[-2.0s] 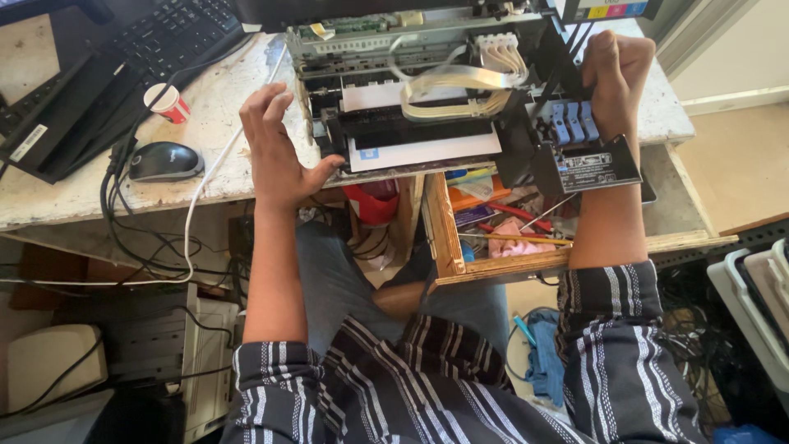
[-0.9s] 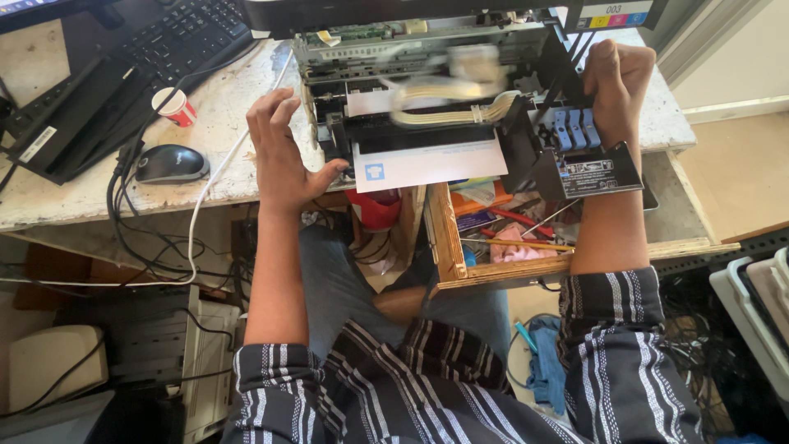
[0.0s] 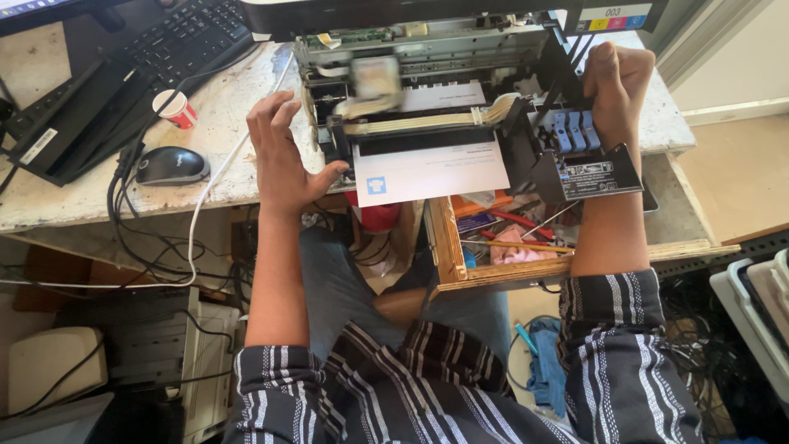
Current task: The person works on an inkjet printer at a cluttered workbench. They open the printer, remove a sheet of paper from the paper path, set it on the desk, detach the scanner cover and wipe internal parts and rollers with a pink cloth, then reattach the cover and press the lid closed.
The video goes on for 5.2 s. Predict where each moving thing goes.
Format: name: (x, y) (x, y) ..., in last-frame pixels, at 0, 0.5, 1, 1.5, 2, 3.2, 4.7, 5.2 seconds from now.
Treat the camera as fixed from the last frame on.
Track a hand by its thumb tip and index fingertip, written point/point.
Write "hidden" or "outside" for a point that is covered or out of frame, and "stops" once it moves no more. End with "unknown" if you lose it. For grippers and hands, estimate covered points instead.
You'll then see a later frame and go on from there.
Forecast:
printed sheet of white paper: (432, 173) (432, 173) (432, 173) (432, 173) (432, 173) (432, 173) (434, 214) (425, 203)
left hand: (354, 158)/(297, 98) (341, 159)/(282, 99) (332, 166)/(273, 103) (325, 146)/(265, 84) (320, 135)/(258, 69) (306, 103)/(247, 38) (322, 209)/(318, 205) (311, 188)/(295, 181)
right hand: (608, 41)/(590, 89) (599, 40)/(581, 92) (594, 46)/(578, 98) (581, 25)/(567, 80) (573, 12)/(559, 69) outside/(550, 44) outside/(555, 44) unknown

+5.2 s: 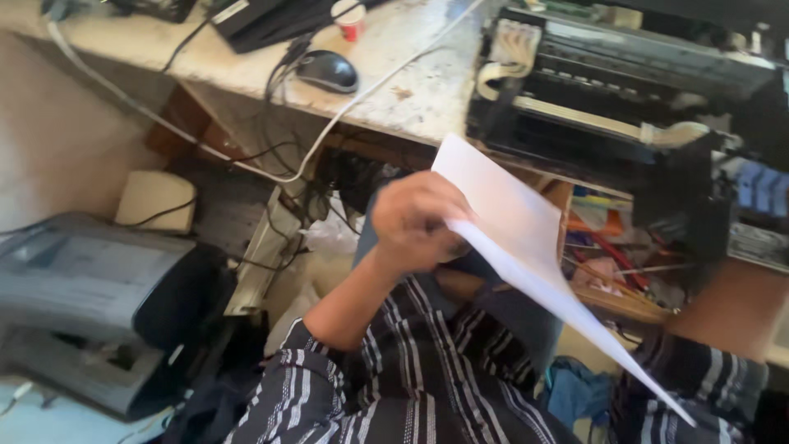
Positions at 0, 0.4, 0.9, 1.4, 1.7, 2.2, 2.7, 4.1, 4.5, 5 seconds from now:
printed sheet of white paper: (524, 241) (435, 193) (443, 116) (404, 145) (386, 127) (401, 172) (335, 178) (411, 47) (414, 48) (421, 50)
left hand: (467, 224)/(455, 213) (348, 160)/(338, 152) (374, 185)/(360, 174) (422, 225)/(402, 189) (340, 230)/(260, 198) (329, 233)/(306, 213) (273, 210)/(272, 208) (364, 14)/outside (282, 55)/(256, 26) (285, 79)/(254, 53)

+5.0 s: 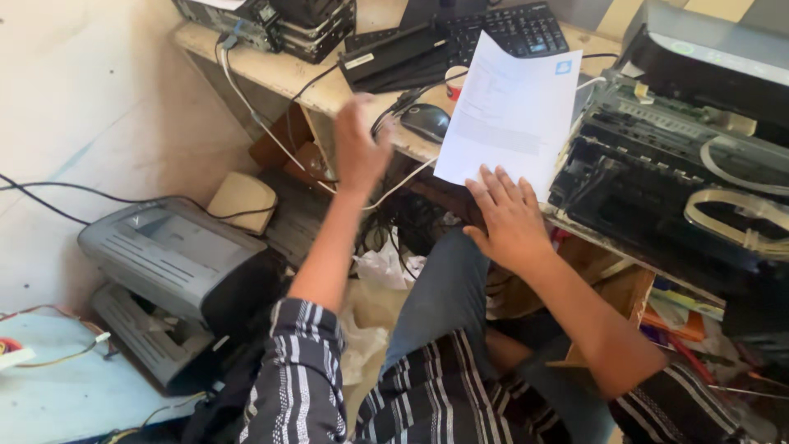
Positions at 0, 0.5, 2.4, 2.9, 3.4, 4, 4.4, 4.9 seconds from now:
gray laser printer: (182, 261) (182, 261) (182, 261) (182, 261) (209, 278) (142, 295) (126, 304) (140, 284)
dark plastic printer cover panel: hidden hidden hidden hidden hidden (266, 287) (266, 287) (281, 301)
left hand: (391, 120)/(373, 96) (466, 168)/(458, 154) unknown
right hand: (467, 232)/(470, 182) (473, 241)/(481, 178) (548, 236)/(543, 203) (529, 248)/(534, 204) (537, 246)/(548, 209) (516, 252)/(515, 238) (341, 327)/(324, 315) (331, 321)/(323, 311)

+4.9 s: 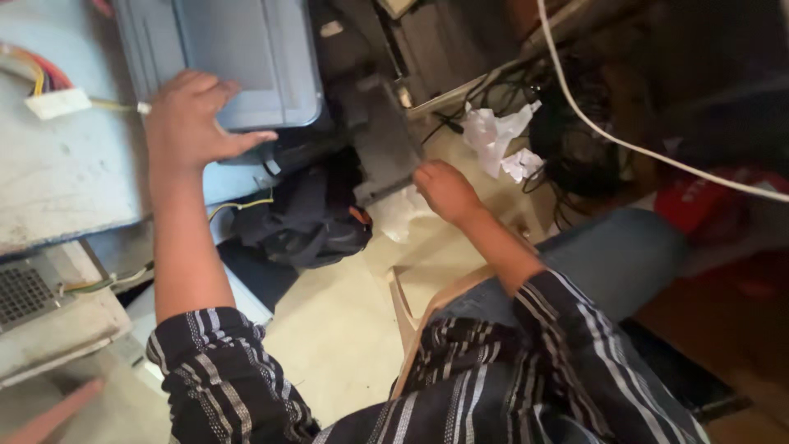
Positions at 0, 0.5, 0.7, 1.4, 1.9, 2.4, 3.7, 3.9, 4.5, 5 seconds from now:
gray laser printer: (228, 68) (288, 6) (318, 10) (342, 83) stops
dark plastic printer cover panel: (372, 136) (523, 110) (504, 107) (361, 27) (442, 41) (552, 103) (461, 67) (475, 93) (505, 66) (520, 157)
pink cloth: hidden hidden hidden hidden hidden hidden hidden hidden (628, 155) (656, 113)
left hand: (268, 136)/(232, 92) (335, 113)/(308, 69) (367, 108)/(342, 65) (426, 181)/(434, 154) (435, 171)/(392, 125) (517, 136)/(489, 116) (362, 11)/outside (379, 30)/(412, 14) (467, 116)/(482, 111) (522, 159)/(503, 164)
right hand: (413, 188)/(412, 174) (555, 150)/(580, 128) (558, 145)/(548, 138) (432, 45)/(417, 65) (551, 119)/(535, 92) (596, 217)/(713, 143) outside outside (535, 221)/(578, 199) (586, 168)/(649, 101)

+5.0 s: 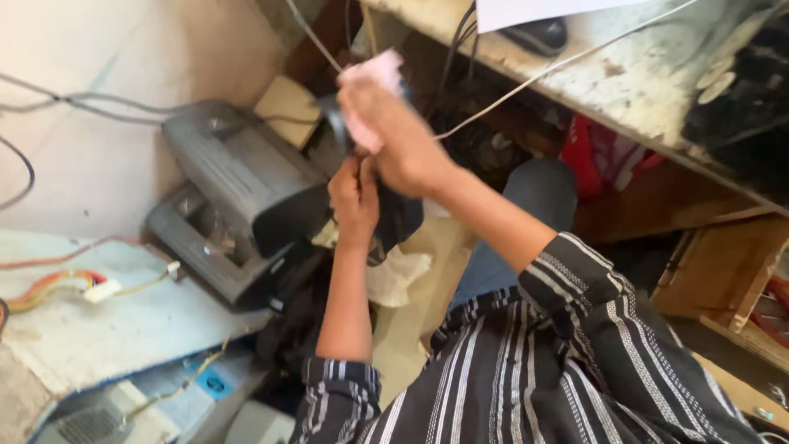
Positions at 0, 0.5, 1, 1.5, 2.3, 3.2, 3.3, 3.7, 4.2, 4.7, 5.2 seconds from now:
dark plastic printer cover panel: (376, 166) (346, 120) (370, 124) (336, 142) (339, 132) (363, 135) (359, 128) (353, 137) (350, 129) (317, 135) (317, 131)
pink cloth: (370, 96) (315, 127) (342, 121) (382, 124) (397, 179) (427, 166) (423, 159) (416, 160) (401, 182) (426, 208) (418, 212)
left hand: (365, 163)/(363, 174) (321, 159)/(325, 151) (370, 162)/(367, 163) (304, 140)/(315, 147) (312, 131)/(319, 132) (342, 141)/(352, 149) (343, 139)/(352, 152) (328, 143)/(344, 150) (316, 145)/(336, 145) (283, 145)/(302, 156) (280, 140)/(298, 152)
right hand: (377, 140)/(354, 93) (372, 192)/(352, 151) (371, 148)/(369, 122) (396, 160)/(396, 143) (396, 218)/(389, 201) (404, 194)/(417, 165) (404, 187)/(432, 139) (410, 185)/(425, 151) (412, 209)/(403, 188) (442, 208)/(436, 198) (418, 211)/(410, 199)

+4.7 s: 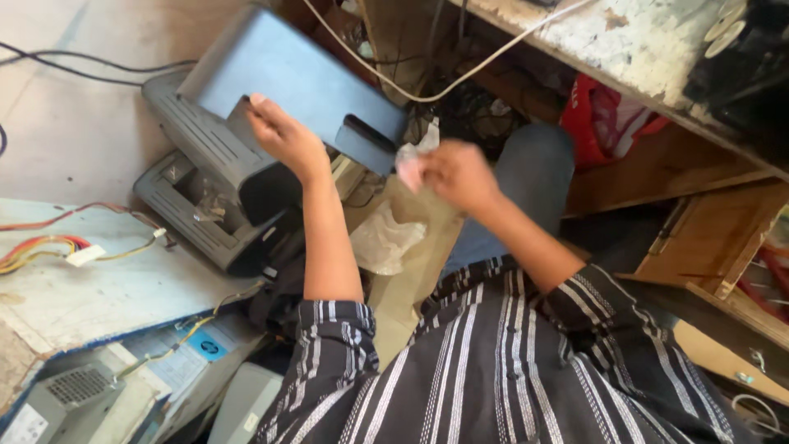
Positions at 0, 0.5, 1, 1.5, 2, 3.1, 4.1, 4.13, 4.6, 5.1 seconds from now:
dark plastic printer cover panel: (296, 89) (296, 85) (320, 97) (394, 134) (367, 80) (352, 191) (334, 164) (334, 164) (340, 157) (340, 157)
pink cloth: (411, 169) (403, 174) (411, 195) (412, 78) (443, 95) (589, 128) (351, 167) (351, 153) (369, 141) (565, 85)
left hand: (259, 99)/(281, 112) (256, 94)/(277, 108) (249, 107)/(259, 94) (355, 101)/(361, 106) (324, 91)/(341, 79) (273, 203)/(302, 173) (302, 209)/(317, 168) (305, 210)/(319, 167) (302, 213)/(317, 171) (288, 214)/(304, 174)
right hand: (427, 170)/(421, 159) (403, 172)/(394, 160) (415, 174)/(413, 163) (377, 145)/(381, 83) (432, 151)/(437, 117) (613, 143)/(619, 128) (364, 173)/(361, 159) (371, 164)/(366, 151) (390, 165)/(384, 154) (572, 113)/(573, 110)

